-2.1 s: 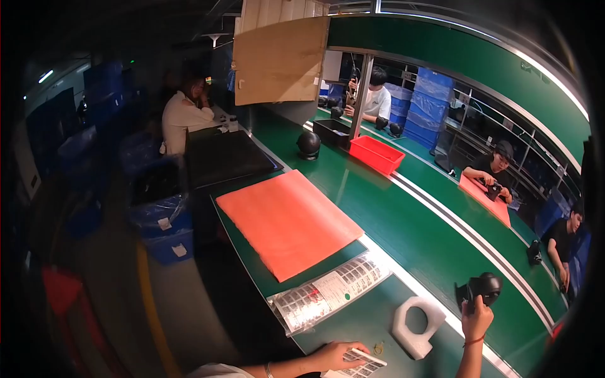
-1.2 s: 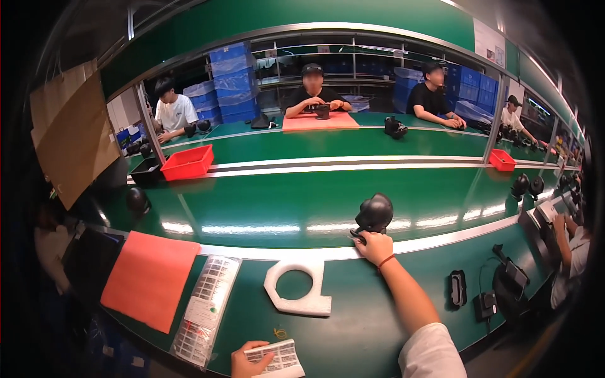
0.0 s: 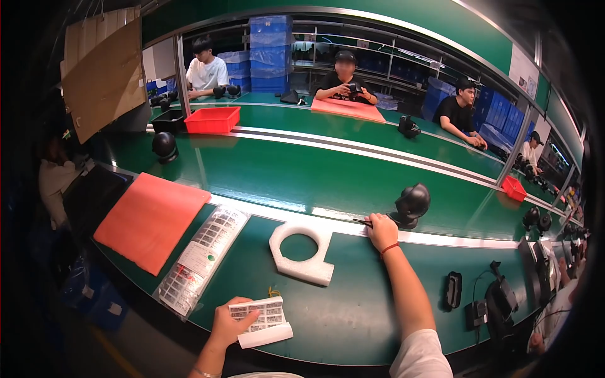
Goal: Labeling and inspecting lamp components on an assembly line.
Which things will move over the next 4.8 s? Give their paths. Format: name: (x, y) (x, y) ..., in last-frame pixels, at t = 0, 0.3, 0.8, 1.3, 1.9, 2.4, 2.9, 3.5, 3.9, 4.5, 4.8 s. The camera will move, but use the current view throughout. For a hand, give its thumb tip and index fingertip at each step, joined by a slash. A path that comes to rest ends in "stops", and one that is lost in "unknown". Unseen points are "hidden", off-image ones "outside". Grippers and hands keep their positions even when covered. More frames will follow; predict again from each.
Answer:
small sheet of labels: (262, 321) (263, 320) (265, 323) (264, 322) (264, 322) (265, 321) (265, 321) (264, 321) (258, 320) (254, 307) (255, 308)
black tweezers: (363, 222) (364, 222) (390, 220) (381, 220) (389, 211) (372, 215) (377, 213) (375, 213) (369, 216) (359, 212) (357, 214)
left hand: (258, 312)/(252, 305) (258, 310)/(252, 304) (262, 315)/(256, 309) (260, 313)/(254, 308) (260, 313)/(254, 308) (261, 313)/(255, 308) (261, 313)/(254, 307) (260, 313)/(253, 306) (254, 312)/(248, 305) (241, 306)/(241, 299) (241, 308)/(241, 299)
right hand: (367, 221)/(371, 222) (366, 219)/(371, 220) (374, 213)/(378, 216) (365, 221)/(370, 213) (374, 212)/(378, 212) (360, 221)/(365, 218) (365, 218)/(369, 217) (364, 220)/(367, 219) (364, 220)/(366, 219) (357, 217)/(361, 215) (354, 218)/(358, 216)

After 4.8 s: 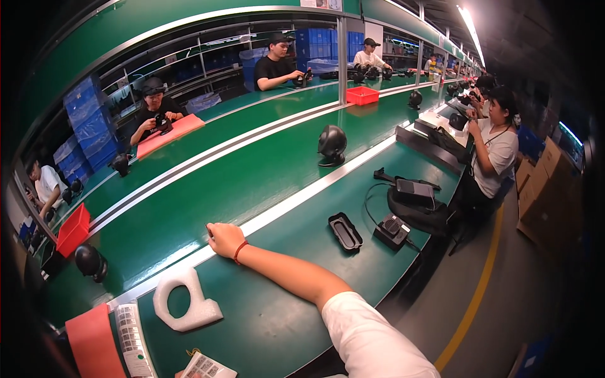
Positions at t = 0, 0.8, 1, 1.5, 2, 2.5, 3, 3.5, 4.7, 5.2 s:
small sheet of labels: (207, 368) (208, 367) (208, 368) (209, 366) (209, 367) (209, 367) (210, 367) (219, 376) stops
black tweezers: (210, 232) (208, 231) (208, 233) (208, 229) (208, 229) (207, 228) (210, 225) (223, 225) (217, 234) (214, 239)
left hand: (198, 376)/(192, 369) (199, 375)/(192, 369) (199, 375)/(192, 369) (200, 375)/(192, 370) (199, 375)/(192, 369) (199, 375)/(192, 369) (199, 373)/(191, 367) (209, 373)/(201, 371) stops
right hand: (210, 237)/(212, 233) (207, 240)/(212, 232) (208, 239)/(212, 232) (213, 235)/(209, 229) (213, 236)/(209, 230) (213, 236)/(208, 229) (215, 234)/(210, 226) (223, 233)/(216, 224) (213, 240)/(208, 235) (200, 240)/(201, 239)

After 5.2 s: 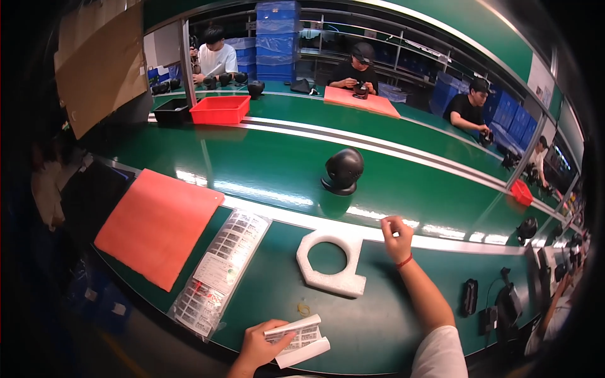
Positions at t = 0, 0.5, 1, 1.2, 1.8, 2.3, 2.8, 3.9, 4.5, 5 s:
black round lamp housing: (343, 171) (357, 171) (345, 229) (336, 243) stops
small sheet of labels: (299, 340) (301, 343) (297, 336) (297, 334) (306, 346) (313, 335) (306, 339) (317, 337) stops
black tweezers: (393, 230) (342, 191) (387, 242) (368, 256) (336, 329) (374, 310) (356, 328) (345, 318) (351, 301) (351, 299)
left hand: (293, 333)/(286, 326) (297, 337)/(290, 329) (290, 334)/(282, 316) (286, 330)/(279, 317) (300, 338)/(296, 333) (295, 330)/(294, 326) (298, 331)/(298, 321) (305, 337)/(292, 307) (305, 338)/(297, 313) (304, 338)/(299, 315)
right hand: (380, 221)/(381, 220) (353, 196)/(357, 189) (369, 243)/(379, 230) (358, 260)/(364, 243) (322, 339)/(326, 330) (362, 297)/(354, 294) (332, 340)/(326, 321) (344, 320)/(334, 317) (350, 299)/(342, 291) (349, 295)/(341, 287)

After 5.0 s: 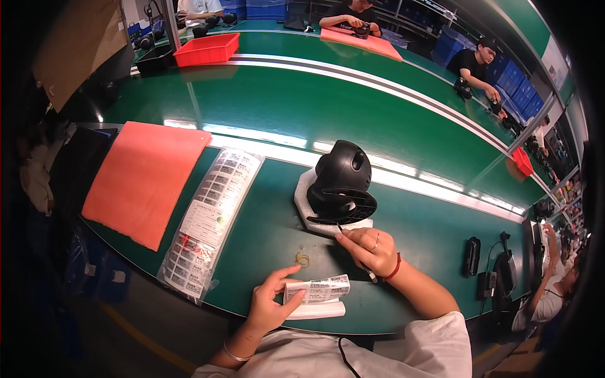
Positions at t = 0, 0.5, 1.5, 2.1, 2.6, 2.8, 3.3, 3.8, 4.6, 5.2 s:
black round lamp housing: (341, 182) (341, 182) (341, 182) (341, 182) (376, 158) (412, 124) (425, 136) (445, 150) (532, 206) (532, 206)
small sheet of labels: (317, 296) (317, 297) (319, 299) (322, 295) (322, 290) (306, 290) (302, 285) stops
black tweezers: (354, 249) (375, 236) (353, 252) (379, 169) (380, 150) (380, 145) (380, 137) (393, 151) (403, 166) (391, 166)
left hand: (303, 293)/(297, 268) (303, 292)/(298, 269) (306, 293)/(304, 278) (312, 289)/(310, 273) (307, 283)/(306, 267) (293, 284)/(290, 268) (285, 283)/(284, 265) stops
right hand: (350, 244)/(343, 235) (353, 233)/(352, 225) (352, 250)/(344, 235) (389, 184)/(380, 179) (383, 171)/(395, 161) (394, 135)/(400, 134) (379, 145)/(386, 147) (395, 155)/(396, 155) (394, 161)/(395, 168) (382, 163)/(386, 169)

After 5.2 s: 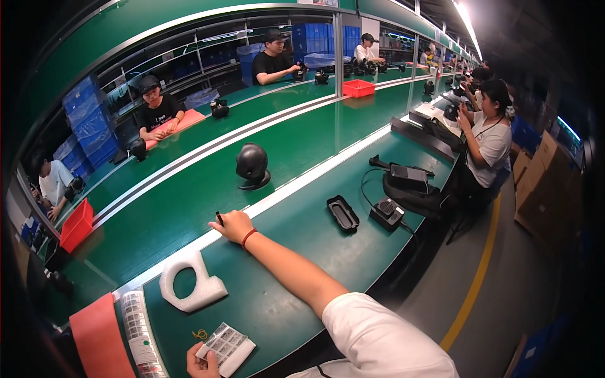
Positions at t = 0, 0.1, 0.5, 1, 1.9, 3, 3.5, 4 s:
black tweezers: (220, 219) (221, 218) (228, 210) (234, 203) (239, 202) (250, 197) stops
right hand: (211, 224)/(221, 224) (213, 220)/(221, 221) (220, 213)/(228, 217) (224, 208)/(234, 212) (228, 200)/(239, 208) (231, 195)/(240, 209) stops

